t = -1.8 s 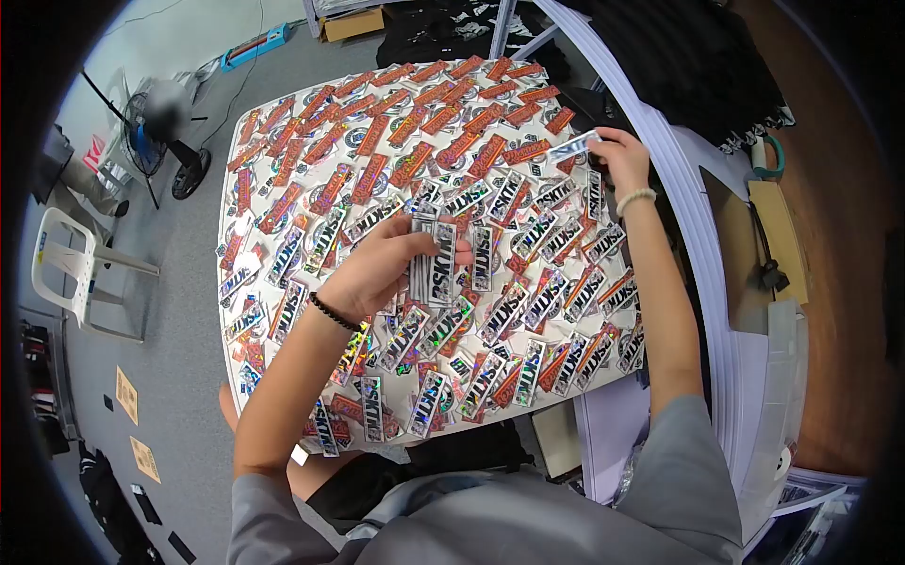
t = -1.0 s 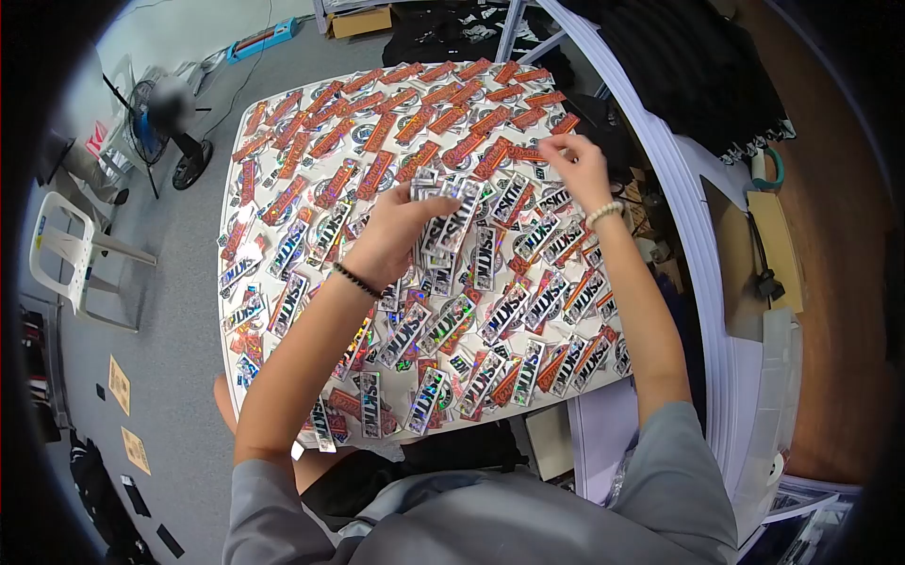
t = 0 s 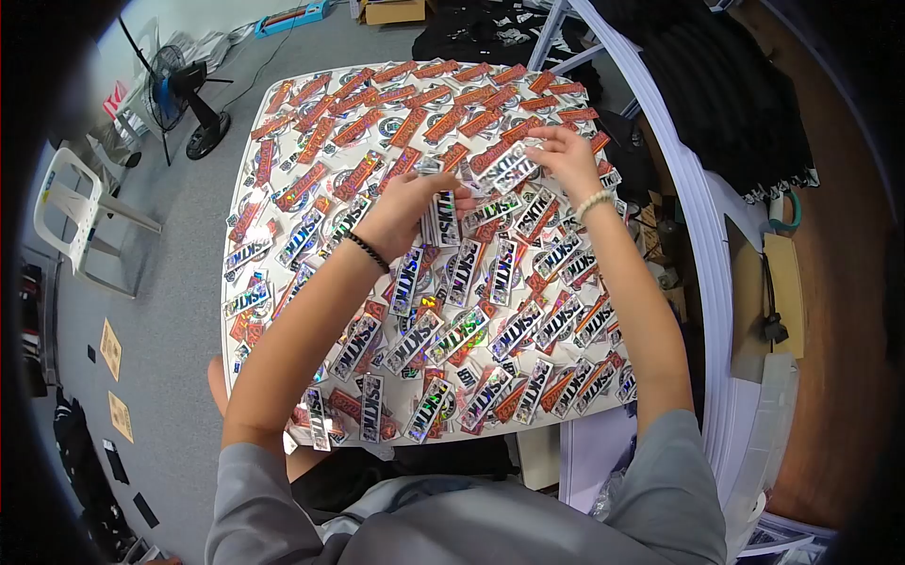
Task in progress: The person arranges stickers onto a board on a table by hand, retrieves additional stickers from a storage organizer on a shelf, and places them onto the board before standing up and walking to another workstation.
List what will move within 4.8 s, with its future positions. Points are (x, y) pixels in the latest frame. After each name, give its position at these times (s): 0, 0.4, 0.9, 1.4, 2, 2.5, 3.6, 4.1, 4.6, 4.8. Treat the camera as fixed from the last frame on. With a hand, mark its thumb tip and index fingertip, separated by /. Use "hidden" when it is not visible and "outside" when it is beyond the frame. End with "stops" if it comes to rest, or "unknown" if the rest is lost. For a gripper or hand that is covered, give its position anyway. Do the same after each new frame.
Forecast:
first stack of holographic stickers: (443, 216) (410, 221) (319, 294) (243, 379) (231, 420) (308, 395) (224, 451) (289, 179) (322, 138) (305, 140)
holographic lettered sticker: (505, 164) (522, 163) (495, 152) (483, 159) (483, 159) (483, 159) (483, 159) hidden hidden hidden
holographic lettered sticker: (518, 175) (544, 167) (516, 162) hidden hidden hidden hidden hidden hidden hidden
holographic lettered sticker: hidden hidden hidden hidden hidden hidden hidden hidden (354, 138) (336, 150)
left hand: (458, 180)/(456, 181) (426, 191)/(432, 192) (313, 278)/(334, 251) (230, 369)/(242, 334) (216, 408)/(227, 384) (336, 401)/(325, 374) (215, 437)/(209, 414) (298, 174)/(312, 171) (355, 149)/(336, 153) (335, 148)/(321, 156)
right hand: (524, 152)/(526, 137) (548, 146)/(547, 136) (497, 132)/(501, 120) (520, 166)/(513, 166) (530, 163)/(524, 160) (349, 424)/(327, 395) (446, 144)/(460, 114) (386, 159)/(384, 149) (363, 140)/(363, 126) (347, 150)/(349, 143)

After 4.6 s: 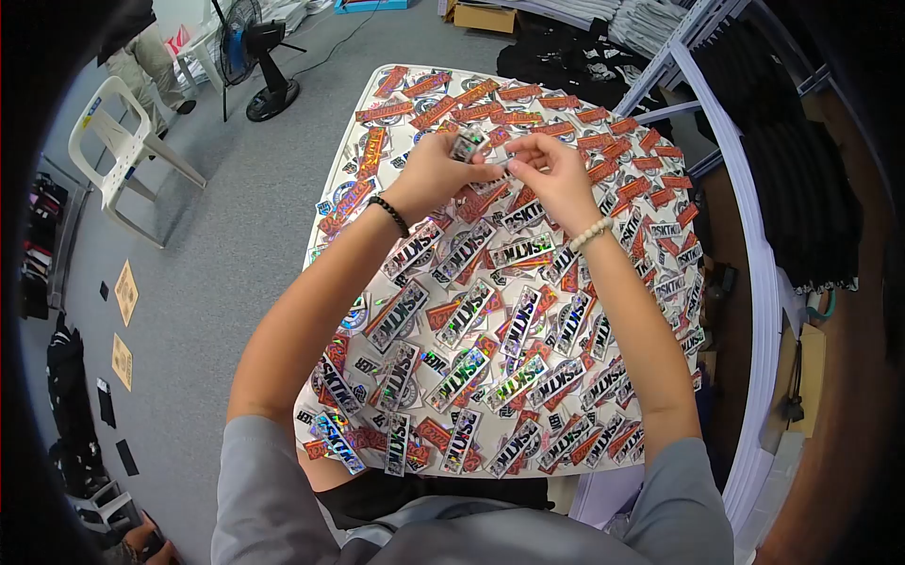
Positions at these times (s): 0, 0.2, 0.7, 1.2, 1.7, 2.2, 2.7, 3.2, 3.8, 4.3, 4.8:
first stack of holographic stickers: (465, 150) (447, 147) (375, 183) (285, 229) (245, 319) (254, 319) (292, 319) (241, 276) (272, 192) (306, 159) (353, 148)
holographic lettered sticker: (496, 160) (474, 167) (476, 180) (478, 192) stops
holographic lettered sticker: hidden hidden (406, 168) (413, 200) stops
holographic lettered sticker: hidden hidden hidden hidden hidden hidden (338, 309) (346, 189) (339, 211) stops
left hand: (500, 175)/(477, 171) (482, 168)/(459, 170) (394, 156)/(401, 159) (282, 195)/(303, 187) (234, 294)/(249, 282) (242, 307)/(254, 283) (307, 322)/(314, 288) (236, 256)/(251, 236) (279, 160)/(285, 165) (323, 144)/(326, 139) (384, 144)/(378, 128)
right hand: (507, 166)/(507, 150) (486, 170)/(486, 162) (416, 162)/(426, 137) (473, 143)/(481, 135) (526, 171)/(529, 153) (515, 153)/(524, 137) (332, 328)/(335, 290) (362, 177)/(373, 161) (356, 128)/(363, 117) (377, 98)/(385, 85) (411, 115)/(416, 107)

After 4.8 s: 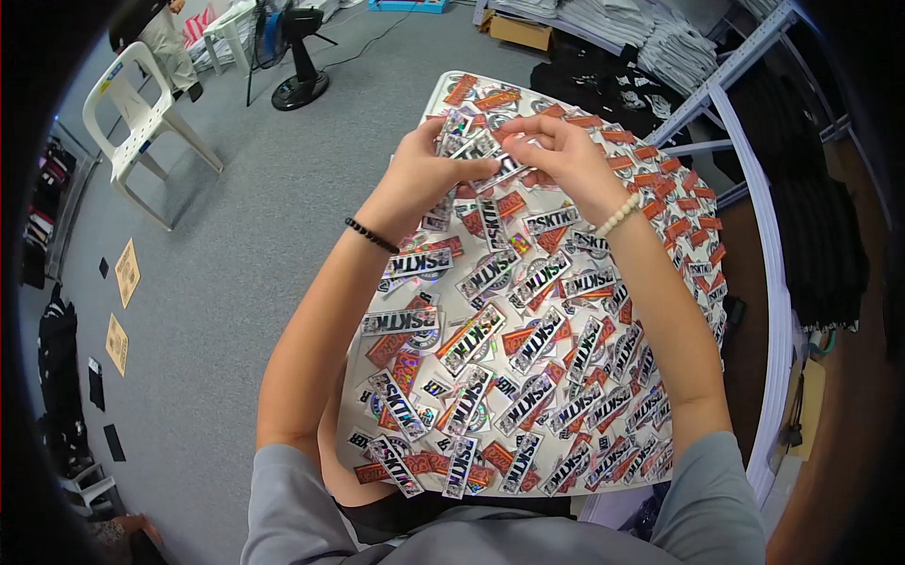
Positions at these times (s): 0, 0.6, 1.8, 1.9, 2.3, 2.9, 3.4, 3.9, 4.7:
first stack of holographic stickers: (450, 158) (495, 170) (520, 192) (523, 185) (569, 193) (578, 202) (594, 221) (623, 225) (640, 248)
holographic lettered sticker: (501, 168) (566, 174) stops
holographic lettered sticker: hidden hidden hidden hidden (623, 191) (649, 213) (649, 213) hidden hidden
left hand: (490, 162)/(476, 141) (518, 165)/(506, 143) (537, 156)/(543, 170) (538, 161)/(539, 170) (603, 182)/(588, 173) (609, 191)/(600, 187) (610, 205)/(614, 210) (654, 221)/(637, 214) (661, 233)/(656, 230)
right hand: (519, 137)/(518, 127) (602, 146)/(603, 141) (610, 166)/(610, 153) (608, 176)/(612, 164) (631, 172)/(632, 155) (658, 191)/(658, 181) (672, 192)/(677, 185) (685, 211)/(683, 197) (711, 221)/(715, 213)

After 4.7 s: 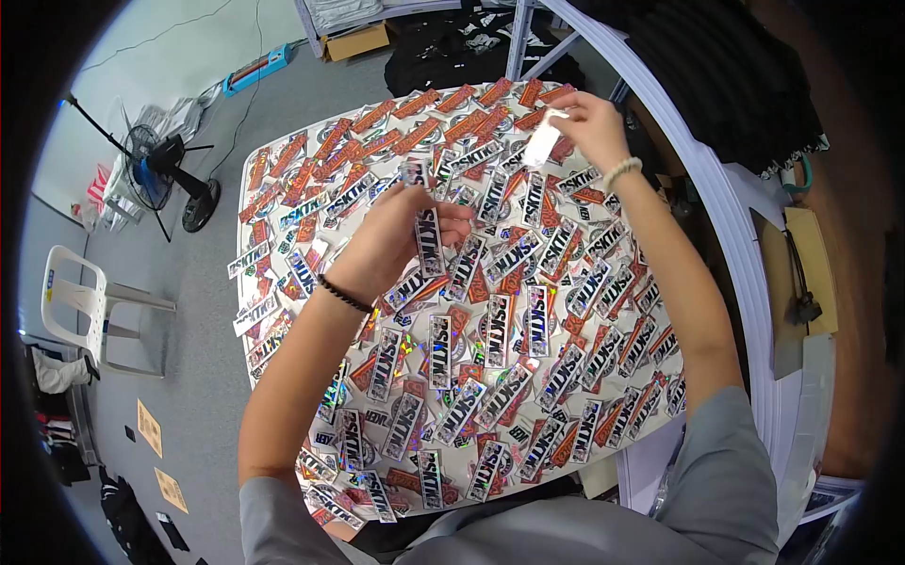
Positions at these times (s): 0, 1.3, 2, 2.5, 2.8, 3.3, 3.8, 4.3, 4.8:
first stack of holographic stickers: (427, 226) (452, 227) (436, 213) (418, 233) (426, 206) (405, 218) (337, 275) (273, 337) (223, 394)
holographic lettered sticker: hidden hidden hidden hidden (454, 192) (532, 110) hidden hidden hidden
holographic lettered sticker: hidden hidden hidden hidden hidden hidden hidden (372, 410) (482, 103)
left hand: (436, 196)/(445, 191) (487, 202)/(481, 197) (466, 200)/(455, 191) (433, 196)/(443, 200) (460, 172)/(458, 184) (400, 196)/(416, 186) (409, 269)/(403, 243) (350, 412)/(366, 400) (213, 386)/(219, 347)
right hand: (547, 124)/(550, 112) (509, 171)/(504, 157) (507, 144)/(500, 139) (571, 98)/(580, 93) (472, 152)/(464, 139) (544, 97)/(549, 92) (437, 204)/(421, 177) (380, 367)/(368, 340) (495, 81)/(496, 72)

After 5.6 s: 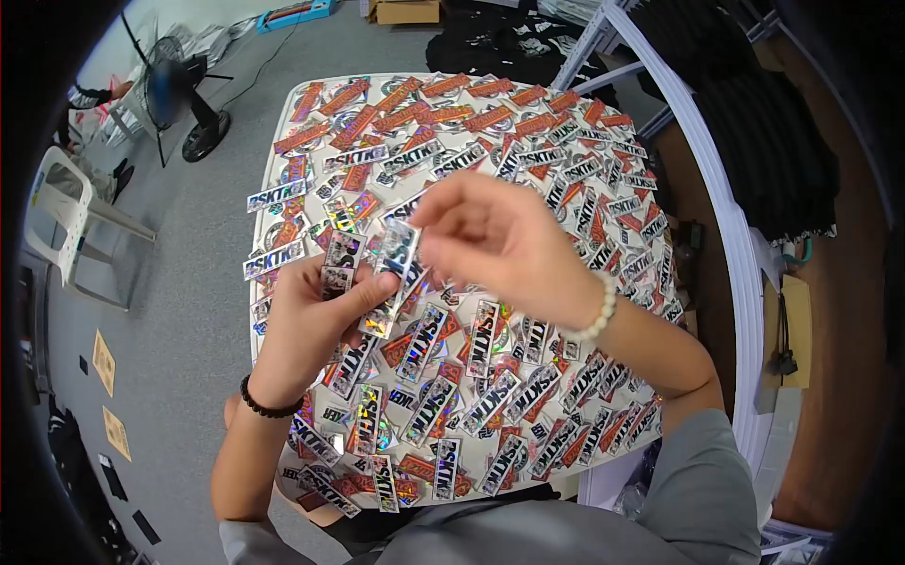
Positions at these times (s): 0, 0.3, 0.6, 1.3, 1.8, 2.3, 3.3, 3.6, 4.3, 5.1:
first stack of holographic stickers: (341, 271) (349, 288) (310, 309) (299, 306) (307, 316) hidden hidden hidden hidden hidden
holographic lettered sticker: (390, 275) (408, 296) (541, 124) hidden hidden hidden hidden hidden hidden hidden
left hand: (391, 278)/(377, 291) (389, 294)/(383, 306) (312, 296)/(340, 267) (306, 305)/(332, 306) (307, 325)/(305, 334) (183, 407)/(200, 402) unknown
right hand: (424, 253)/(416, 230) (430, 240)/(432, 233) (548, 109)/(560, 103) (485, 106)/(491, 95) (351, 257)/(342, 223) (481, 102)/(489, 97) unknown

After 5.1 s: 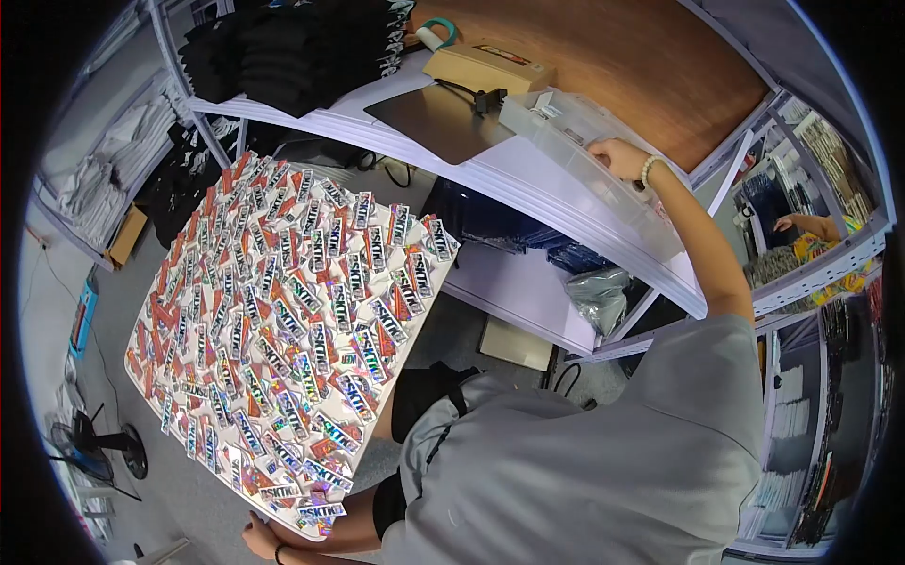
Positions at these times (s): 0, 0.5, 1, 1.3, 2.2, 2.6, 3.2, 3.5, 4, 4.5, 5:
second stack of holographic stickers: hidden hidden hidden (349, 437) (159, 426) (130, 418) (180, 487) (177, 477) (163, 475) stops
holographic lettered sticker: hidden hidden hidden hidden (168, 338) (151, 323) (137, 350) (137, 350) hidden hidden hidden
left hand: (250, 510)/(254, 526) (249, 511)/(255, 524) (245, 522)/(247, 528) (351, 467)/(308, 431) (173, 430)/(162, 418) (138, 421)/(135, 412) (187, 487)/(179, 482) (182, 477)/(176, 471) (169, 473)/(163, 469) (158, 467)/(155, 462) (158, 455)/(161, 455)
right hand: (600, 175)/(590, 166) (597, 178)/(591, 169) (619, 146)/(622, 140) (373, 422)/(357, 413) (177, 337)/(161, 314) (151, 321)/(146, 302) (199, 421)/(192, 407) (195, 417)/(194, 410) (141, 363)/(141, 357) (139, 383)/(134, 372) (142, 435)/(131, 421)

